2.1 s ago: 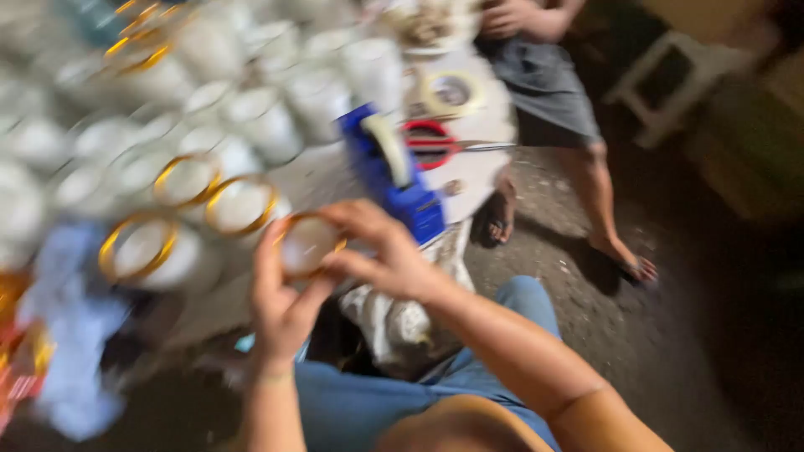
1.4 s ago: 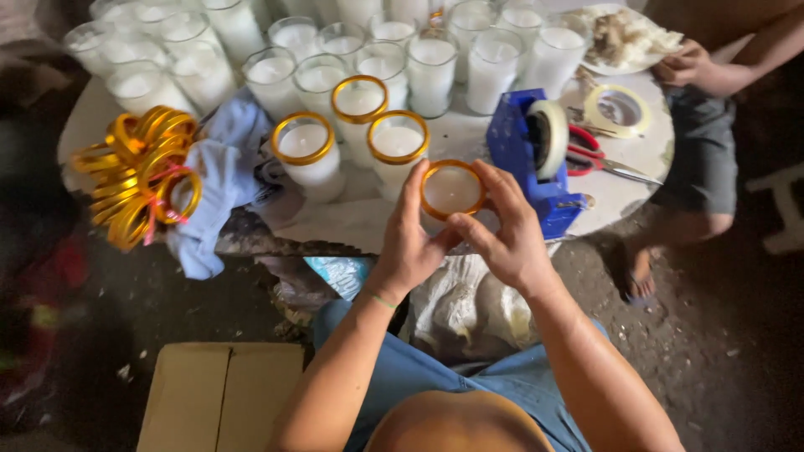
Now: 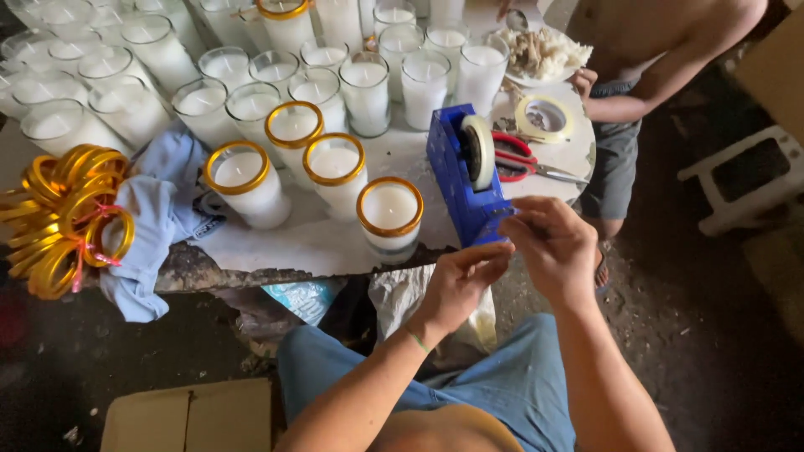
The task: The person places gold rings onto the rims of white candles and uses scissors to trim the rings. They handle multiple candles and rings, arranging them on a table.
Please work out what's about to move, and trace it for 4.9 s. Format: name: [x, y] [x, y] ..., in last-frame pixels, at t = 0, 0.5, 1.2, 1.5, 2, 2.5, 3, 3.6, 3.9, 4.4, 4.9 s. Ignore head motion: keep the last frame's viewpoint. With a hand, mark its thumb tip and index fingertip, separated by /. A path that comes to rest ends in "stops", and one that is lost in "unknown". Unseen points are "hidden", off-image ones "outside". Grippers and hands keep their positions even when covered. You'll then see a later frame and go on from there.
white glass candle with gold ring: [391, 220] [391, 220] [391, 220] [389, 220] [394, 215] [397, 218] [367, 229] [361, 222] [354, 225] stops
left hand: [514, 260]/[517, 252] [484, 269]/[471, 240] [326, 232]/[327, 231] [345, 211]/[349, 201] [420, 249]/[351, 186] [413, 245]/[364, 185] [395, 247]/[319, 200] [367, 258]/[309, 191] [382, 246]/[316, 201] [379, 257]/[327, 198] [375, 245]/[310, 193]
right hand: [504, 221]/[513, 201] [505, 229]/[495, 208] [481, 293]/[485, 271] [484, 283]/[482, 259] [452, 323]/[453, 301] [440, 185]/[427, 170] [385, 289]/[379, 244] [375, 235]/[371, 224] [364, 258]/[362, 229] [390, 234]/[406, 190] [362, 235]/[368, 191]

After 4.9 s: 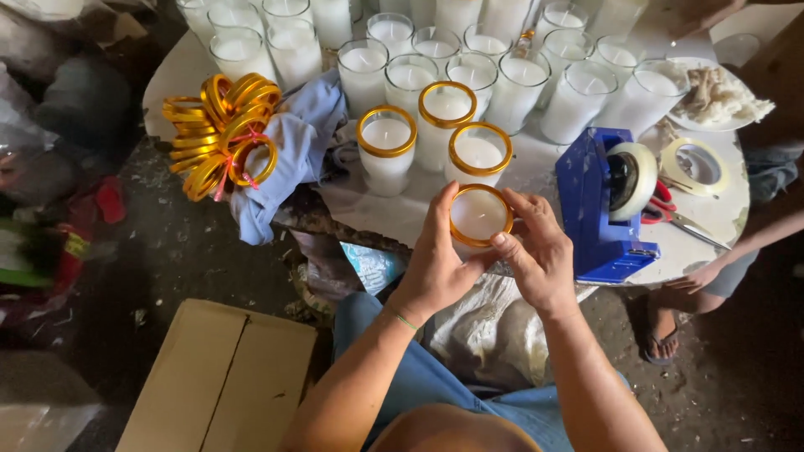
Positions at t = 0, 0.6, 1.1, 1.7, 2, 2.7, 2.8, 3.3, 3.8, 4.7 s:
white glass candle with gold ring: [477, 222] [405, 193] [412, 163] [411, 166] [420, 168] stops
white glass candle: [516, 89] [516, 89] [516, 89] [528, 121] [549, 185] [508, 217] [507, 217] [508, 212] [503, 204] [503, 204]
bundle of gold rings: [224, 134] [224, 134] [224, 134] [224, 134] [224, 134] [224, 134] [224, 134] [224, 134] [224, 134] [252, 113]
left hand: [506, 249]/[457, 180] [434, 226]/[373, 172] [438, 194]/[374, 146] [444, 203]/[362, 155] [468, 233]/[461, 226] [509, 260]/[487, 185] [513, 263]/[490, 177] [520, 258]/[498, 178] [477, 239]/[443, 190] [318, 132]/[312, 134]
right hand: [497, 235]/[511, 193] [472, 233]/[495, 195] [540, 171]/[528, 135] [526, 134]/[543, 126] [550, 210]/[565, 198] [580, 242]/[580, 220] [575, 245]/[579, 226] [555, 218]/[555, 194] [528, 222]/[525, 202] [524, 223]/[525, 214]

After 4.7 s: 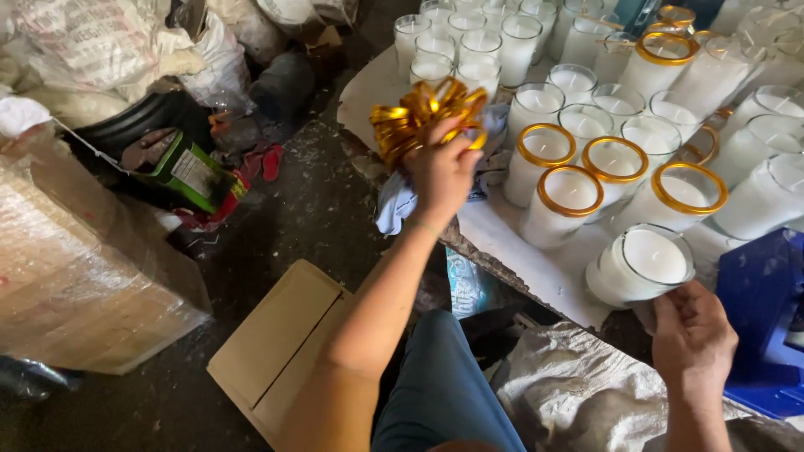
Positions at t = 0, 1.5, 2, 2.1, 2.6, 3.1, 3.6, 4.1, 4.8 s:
bundle of gold rings: [427, 122] [477, 170] [475, 189] [477, 192] [481, 185] [488, 185] [488, 194] [485, 196] [488, 184]
red-handled scissors: hidden hidden hidden hidden [588, 399] [552, 368] [523, 367] [521, 272] [504, 252]
left hand: [478, 150]/[472, 151] [435, 115]/[446, 127] [424, 142]/[438, 150] [432, 146]/[443, 152] [448, 151]/[450, 139] [458, 157]/[458, 142] [459, 160]/[461, 139] [462, 166]/[467, 144] [477, 197]/[476, 193]
right hand: [659, 297]/[663, 289] outside unknown

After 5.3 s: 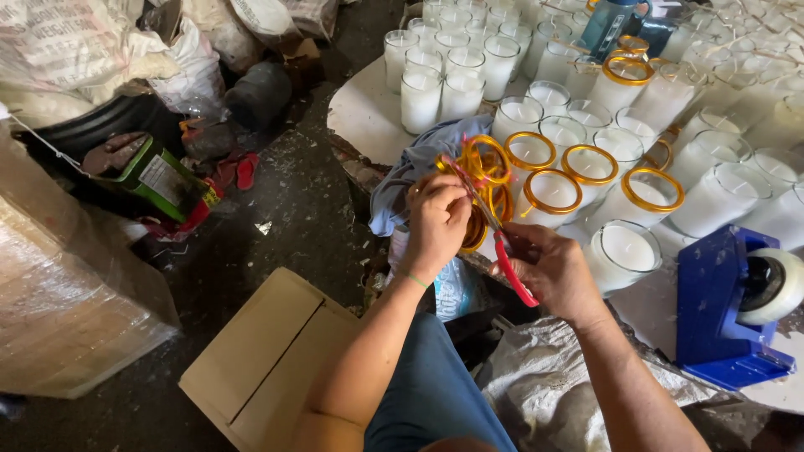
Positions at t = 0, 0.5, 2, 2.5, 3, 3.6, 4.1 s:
bundle of gold rings: [477, 186] [466, 161] [428, 130] [422, 132] [431, 128] [431, 137] [431, 137]
gold ring: hidden hidden hidden hidden [496, 121] [491, 92] [502, 96]
red-handled scissors: [499, 232] [513, 282] [512, 272] [541, 296] outside outside outside
left hand: [466, 196]/[468, 197] [433, 106]/[434, 115] [467, 111]/[466, 116] [477, 158]/[484, 150] [492, 150]/[464, 145] [497, 106]/[488, 112] [512, 130]/[491, 136]
right hand: [483, 267]/[496, 226] [506, 303]/[515, 260] [508, 299]/[519, 261] [529, 335]/[546, 289] outside unknown

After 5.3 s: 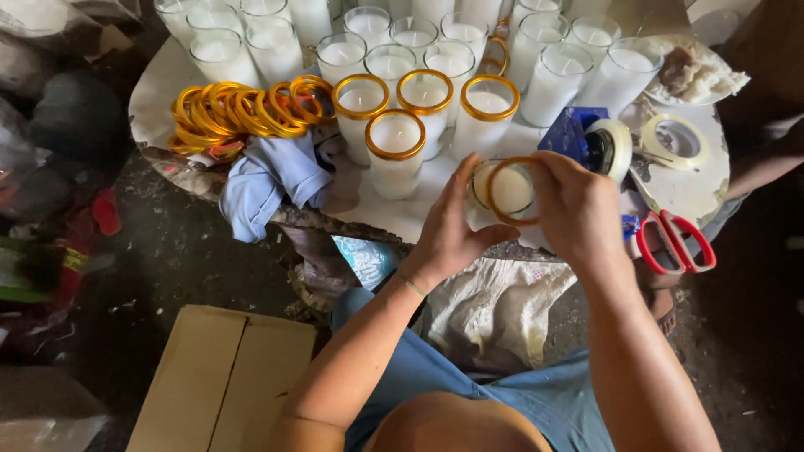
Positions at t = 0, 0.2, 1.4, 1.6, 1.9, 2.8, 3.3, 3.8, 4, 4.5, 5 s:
gold ring: [519, 191] [502, 185] [491, 189] [490, 190] [493, 190] [497, 192] [497, 188] [503, 187] stops
left hand: [519, 233]/[473, 154] [517, 231]/[474, 149] [500, 228]/[475, 167] [497, 230]/[475, 163] [497, 230]/[478, 160] [497, 234]/[483, 164] [501, 229]/[481, 156] [503, 221]/[482, 154] [507, 217]/[482, 154] [510, 215]/[483, 155] [506, 222]/[482, 151]
right hand: [531, 165]/[529, 156] [517, 160]/[513, 155] [511, 214]/[519, 179] [513, 216]/[520, 178] [515, 218]/[522, 177] [511, 222]/[525, 181] [516, 214]/[520, 171] [512, 215]/[535, 174] [516, 212]/[536, 172] [518, 210]/[539, 171] [527, 212]/[533, 170]

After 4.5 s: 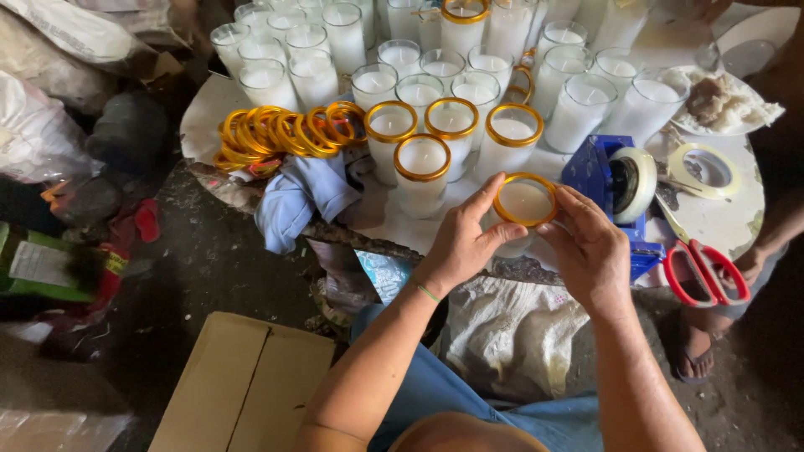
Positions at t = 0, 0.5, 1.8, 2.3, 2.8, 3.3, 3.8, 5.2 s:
left hand: [528, 232]/[503, 174] [524, 237]/[501, 170] [528, 240]/[503, 176] [519, 243]/[508, 170] [519, 235]/[510, 174] [531, 239]/[505, 170] [534, 234]/[506, 163] [646, 311]/[648, 318]
right hand: [536, 227]/[557, 190] [545, 229]/[552, 189] [543, 235]/[560, 196] [544, 219]/[544, 185] [534, 212]/[531, 180] [536, 225]/[560, 188] [539, 223]/[565, 187] [660, 281]/[672, 259]

